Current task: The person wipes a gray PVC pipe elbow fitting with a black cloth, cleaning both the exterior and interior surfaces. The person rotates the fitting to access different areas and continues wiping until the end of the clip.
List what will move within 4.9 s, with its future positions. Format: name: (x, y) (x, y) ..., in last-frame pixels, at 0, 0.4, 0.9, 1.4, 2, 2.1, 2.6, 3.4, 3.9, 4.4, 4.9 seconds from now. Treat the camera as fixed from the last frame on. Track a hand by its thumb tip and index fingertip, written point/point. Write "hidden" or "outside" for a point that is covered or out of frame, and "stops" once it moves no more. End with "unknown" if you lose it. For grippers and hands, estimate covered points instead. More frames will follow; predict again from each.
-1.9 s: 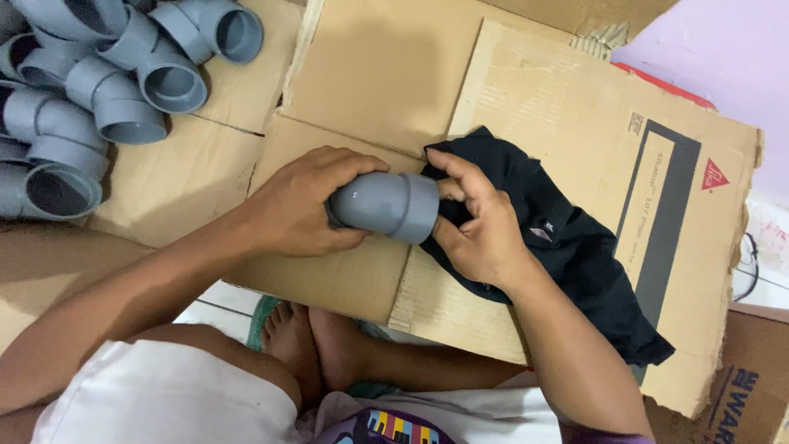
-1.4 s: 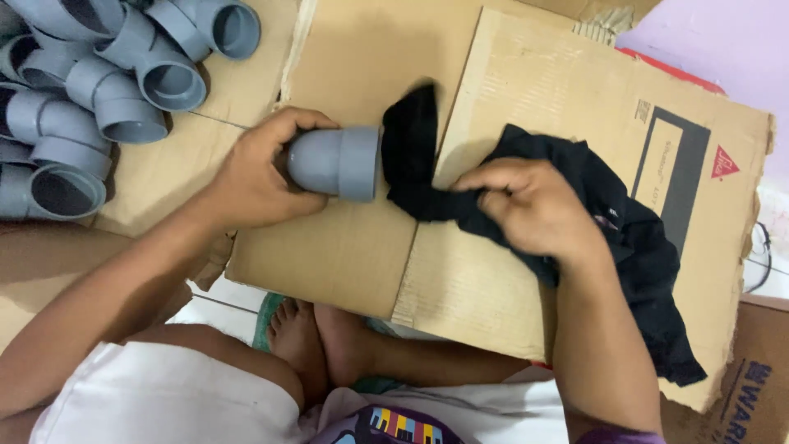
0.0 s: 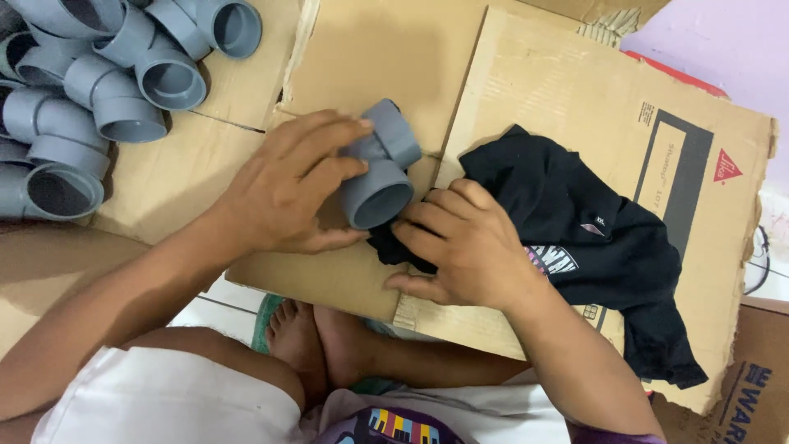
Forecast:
gray PVC elbow fitting: (377, 165) (376, 175) (368, 170) (372, 170) (369, 177) (370, 177) (369, 176) (370, 175) (369, 174) (371, 183) (375, 186)
black printed shirt used as a cloth: (565, 228) (586, 226) (585, 227) (579, 223) (577, 224) (578, 224) (577, 223) (581, 223) stops
left hand: (376, 225)/(358, 168) (395, 238)/(379, 177) (393, 224)/(365, 184) (394, 214)/(388, 162) (388, 227)/(380, 158) (390, 225)/(382, 158) (392, 233)/(396, 179) (386, 213)/(384, 186) (384, 214)/(381, 195) (382, 213)/(383, 181) (377, 196)/(375, 201)
right hand: (379, 282)/(395, 231) (458, 227)/(434, 204) (470, 219)/(474, 177) (436, 246)/(421, 182) (461, 218)/(460, 197) (448, 236)/(411, 190) (410, 257)/(390, 229) (394, 235)/(396, 224) (402, 240)/(395, 216) (407, 220)/(407, 211) (398, 236)/(403, 225)

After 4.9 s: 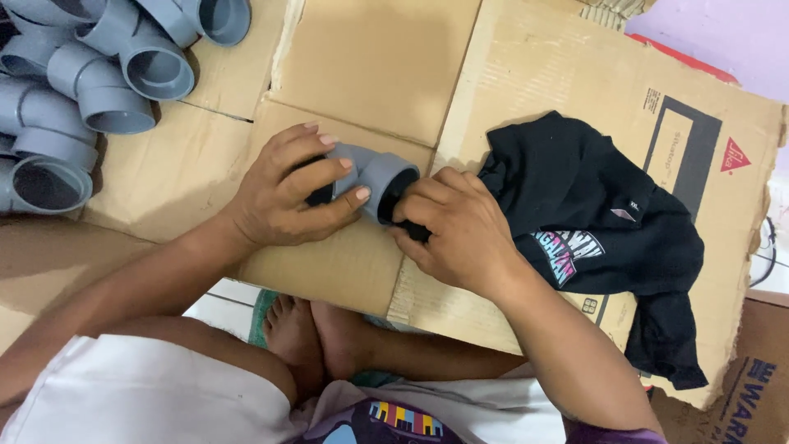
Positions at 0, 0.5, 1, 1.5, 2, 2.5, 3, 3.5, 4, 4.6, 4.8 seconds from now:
left hand: (367, 189)/(365, 195) (366, 195)/(366, 197) (372, 198)/(366, 192) (370, 199)/(361, 185) (361, 217)/(354, 168) (365, 215)/(359, 174) (366, 233)/(360, 167) (374, 233)/(359, 181) (343, 234)/(355, 141) (345, 197)/(359, 134) (350, 198)/(361, 133)
right hand: (390, 230)/(395, 219) (396, 235)/(391, 216) (390, 238)/(386, 217) (384, 232)/(385, 198) (395, 214)/(389, 208) (385, 219)/(390, 202) (398, 208)/(396, 203) (391, 218)/(396, 213) (385, 213)/(400, 209) (382, 211)/(398, 218) (384, 216)/(397, 222)

